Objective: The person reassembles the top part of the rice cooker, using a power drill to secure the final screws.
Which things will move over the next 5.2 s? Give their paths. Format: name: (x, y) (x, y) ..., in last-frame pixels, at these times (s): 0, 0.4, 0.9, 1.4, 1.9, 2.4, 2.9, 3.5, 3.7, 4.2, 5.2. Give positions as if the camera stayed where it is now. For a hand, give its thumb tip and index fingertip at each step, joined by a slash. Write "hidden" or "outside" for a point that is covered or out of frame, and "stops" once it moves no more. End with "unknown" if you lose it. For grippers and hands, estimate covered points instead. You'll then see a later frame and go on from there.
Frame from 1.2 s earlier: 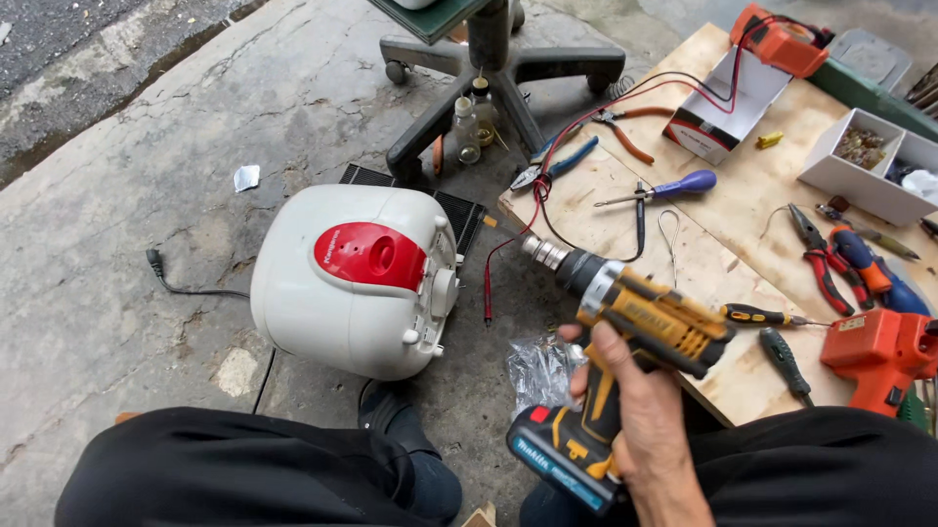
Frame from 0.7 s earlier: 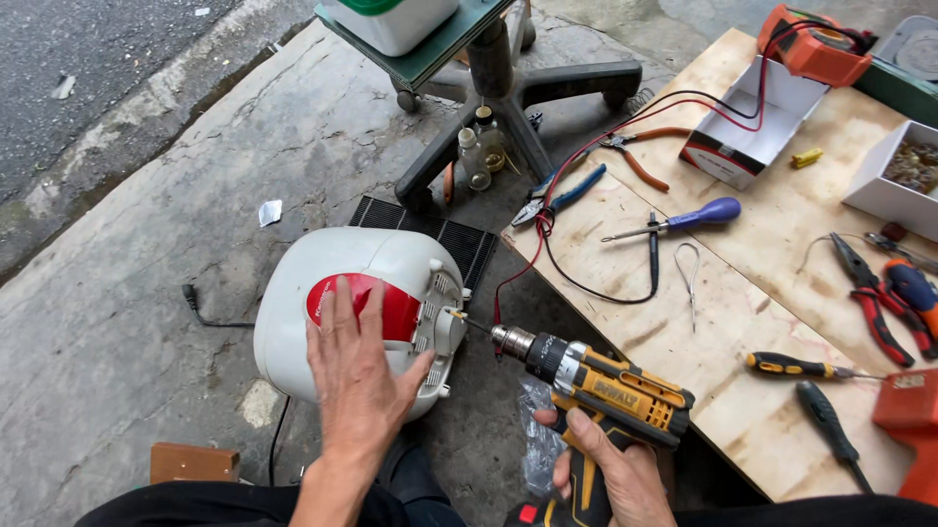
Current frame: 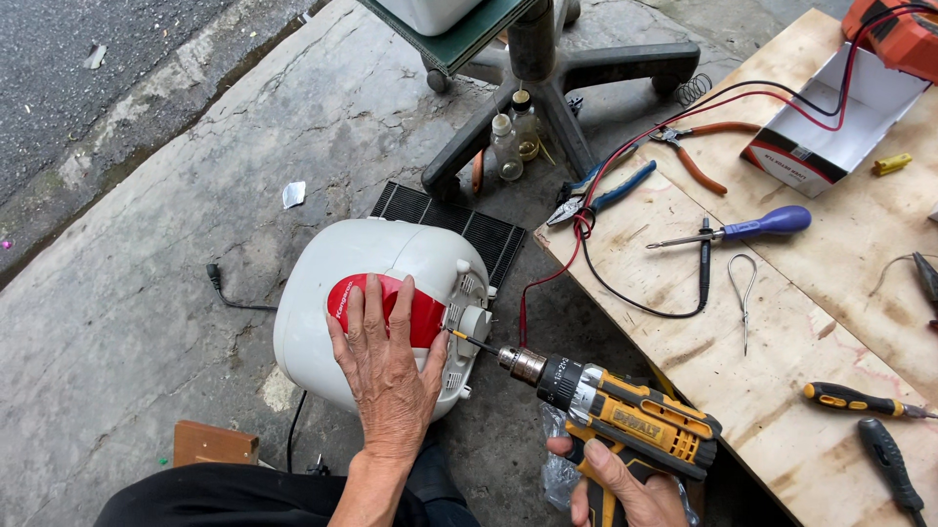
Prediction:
left hand: (444, 341)/(406, 289) (442, 344)/(406, 290) (442, 343)/(405, 290) (439, 346)/(404, 294) (440, 346)/(403, 295) (439, 348)/(403, 295) (439, 349)/(402, 297) (436, 350)/(399, 299) (437, 350)/(400, 299) (436, 353)/(399, 301) (433, 357)/(400, 302)
right hand: (590, 448)/(567, 441) (581, 443)/(567, 432) (582, 445)/(566, 432) (575, 446)/(564, 431) (585, 447)/(574, 431) (581, 447)/(571, 428) (590, 438)/(575, 417) (587, 446)/(578, 418) (591, 439)/(574, 424) (587, 446)/(579, 410) (581, 438)/(568, 444)

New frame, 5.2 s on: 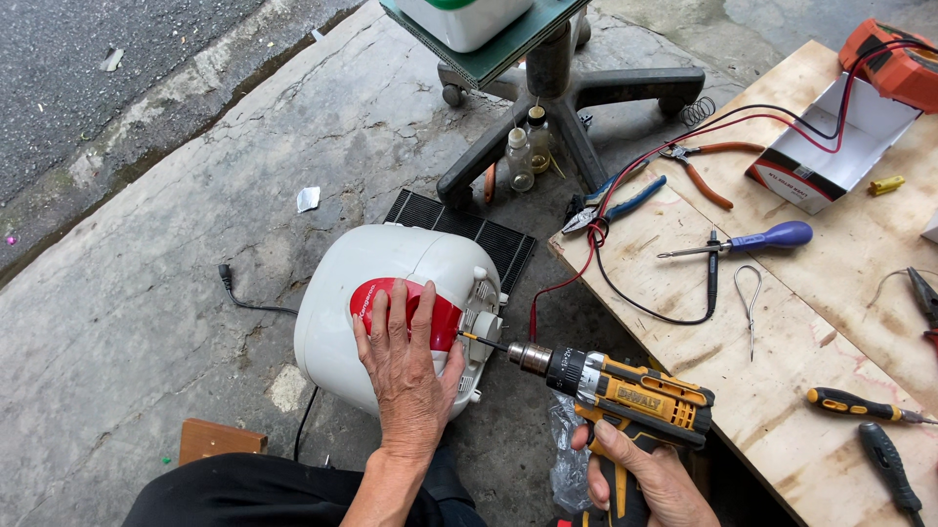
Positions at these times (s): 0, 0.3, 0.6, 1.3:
yellow and black cordless drill: (629, 398) (630, 399) (629, 398) (612, 413)
right hand: (598, 431)/(584, 438) (598, 431)/(586, 419) (597, 429)/(586, 422) (565, 442)/(563, 410)

